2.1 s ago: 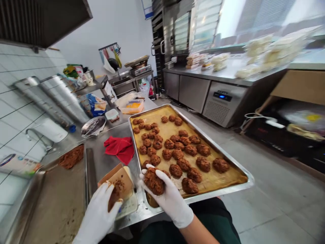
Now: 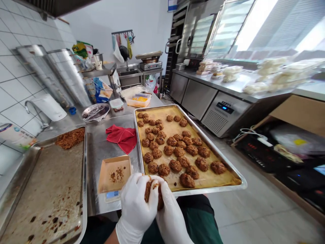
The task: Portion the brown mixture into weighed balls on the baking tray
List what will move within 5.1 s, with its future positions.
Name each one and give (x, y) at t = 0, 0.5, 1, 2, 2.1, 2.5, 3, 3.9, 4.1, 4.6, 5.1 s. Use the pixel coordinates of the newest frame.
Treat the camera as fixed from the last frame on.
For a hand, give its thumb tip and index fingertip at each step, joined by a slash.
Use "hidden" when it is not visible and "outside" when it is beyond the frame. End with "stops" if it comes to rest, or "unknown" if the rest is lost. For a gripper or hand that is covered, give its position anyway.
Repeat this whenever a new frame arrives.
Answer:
lump of brown mixture: (154, 193) (163, 197) (161, 197) (161, 203) (161, 204) (163, 202) (167, 202) (170, 205) (171, 205) (173, 201) (176, 203)
small brown mixture ball: hidden (113, 168) (123, 168) (123, 168) (123, 168) (123, 168) (123, 168) (123, 168) (123, 166) (116, 165) (117, 179)
left hand: (151, 185)/(152, 183) (122, 163)/(122, 165) (110, 166)/(114, 163) (149, 204)/(154, 197) (148, 203)/(155, 198) (139, 192)/(142, 184) (120, 168)/(124, 167) (114, 167)/(121, 161) (125, 170)/(129, 160) (122, 158)/(125, 158) (132, 169)/(131, 164)
right hand: (159, 184)/(153, 178) (159, 188)/(158, 189) (160, 187)/(156, 181) (154, 201)/(150, 185) (153, 202)/(149, 187) (157, 196)/(156, 193) (164, 194)/(161, 190) (168, 196)/(163, 188) (170, 195)/(164, 187) (171, 191)/(166, 184) (175, 194)/(169, 187)

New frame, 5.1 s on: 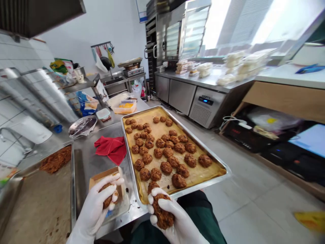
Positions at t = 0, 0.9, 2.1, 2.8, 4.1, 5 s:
lump of brown mixture: (163, 210) (179, 194) (139, 203) (149, 205) (147, 205) (153, 204)
small brown mixture ball: (108, 195) (162, 124) stops
left hand: (117, 183)/(118, 176) (177, 194)/(175, 176) (132, 196)/(134, 191) (101, 180)/(105, 172) (106, 187)/(109, 181) (100, 180)/(103, 172)
right hand: (161, 201)/(156, 194) (198, 177)/(180, 164) (137, 202)/(135, 189) (149, 196)/(146, 190) (146, 197)/(140, 190) (150, 195)/(145, 189)

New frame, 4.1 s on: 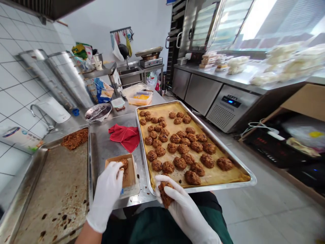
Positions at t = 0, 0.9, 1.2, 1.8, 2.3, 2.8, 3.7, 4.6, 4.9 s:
lump of brown mixture: (166, 194) (170, 194) (160, 191) (172, 199) (173, 196) (177, 197) (188, 181) (144, 193) (128, 167)
small brown mixture ball: (123, 165) (124, 164) (124, 164) (124, 164) (126, 164) (117, 167) hidden (176, 127) (176, 127)
left hand: (122, 170)/(125, 166) (116, 164)/(119, 157) (148, 185)/(152, 186) (136, 178)/(145, 174) (127, 168)/(132, 161) (127, 161)/(126, 160) (188, 160)/(192, 153) (153, 183)/(147, 196) (132, 165)/(132, 164)
right hand: (165, 186)/(158, 179) (168, 186)/(163, 179) (164, 182)/(155, 175) (163, 188)/(163, 191) (166, 185)/(165, 183) (170, 187)/(170, 188) (204, 181)/(195, 170) (150, 199)/(149, 203) (164, 188)/(159, 184)

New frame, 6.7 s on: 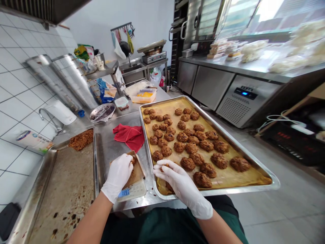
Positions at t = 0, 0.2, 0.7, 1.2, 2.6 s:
lump of brown mixture: (132, 160) (132, 161) (131, 162) (131, 162) (137, 167)
left hand: (130, 162)/(132, 163) (128, 162)/(130, 162) (126, 162)/(128, 160) (163, 170)/(166, 169) (137, 170)/(141, 164)

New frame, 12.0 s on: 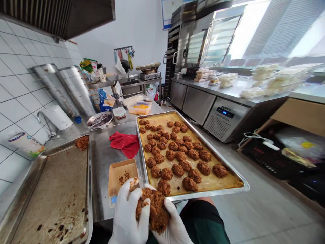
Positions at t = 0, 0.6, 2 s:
large clump of brown mixture: (153, 210) (152, 218) (164, 206)
small piece of brown mixture: hidden (135, 206) (127, 172)
left hand: (139, 201)/(141, 193) (141, 197)/(141, 202) (134, 189)/(136, 189)
right hand: (164, 199)/(152, 188) (158, 214)/(149, 194) (174, 197)/(165, 190)

